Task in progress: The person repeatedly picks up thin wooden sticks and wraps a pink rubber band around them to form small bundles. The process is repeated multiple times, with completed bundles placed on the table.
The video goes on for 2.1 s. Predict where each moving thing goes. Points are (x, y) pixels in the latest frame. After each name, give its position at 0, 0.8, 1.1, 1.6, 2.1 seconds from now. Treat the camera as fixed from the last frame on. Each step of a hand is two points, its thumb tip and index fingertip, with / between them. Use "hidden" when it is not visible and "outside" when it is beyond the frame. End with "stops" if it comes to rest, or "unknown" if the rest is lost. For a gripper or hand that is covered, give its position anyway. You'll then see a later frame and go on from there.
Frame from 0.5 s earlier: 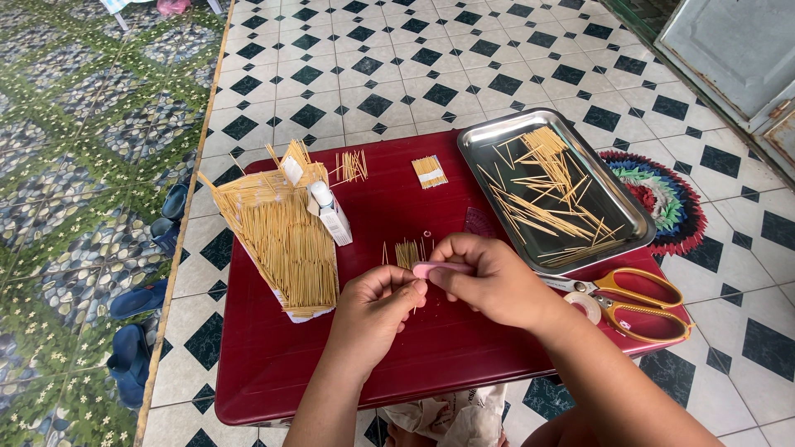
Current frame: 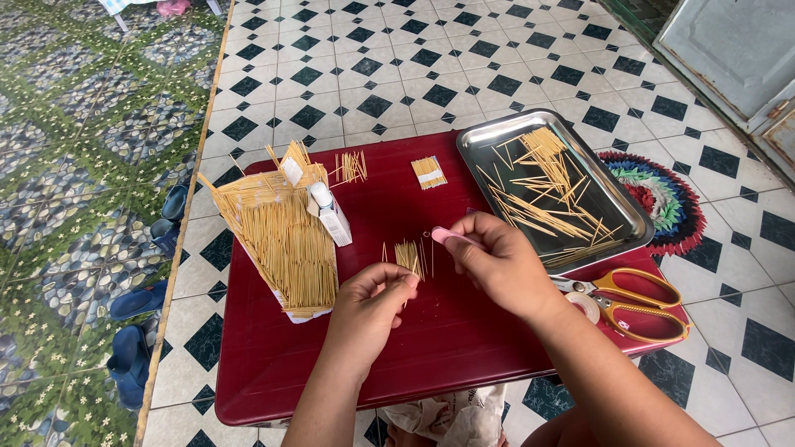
flat pink strip: (452, 238) (434, 267) (449, 244) (434, 261) (464, 244)
right hand: (441, 237)/(449, 249) (442, 266)/(423, 267) (456, 239)/(441, 240) (440, 260)/(429, 262) (452, 255)/(452, 244)

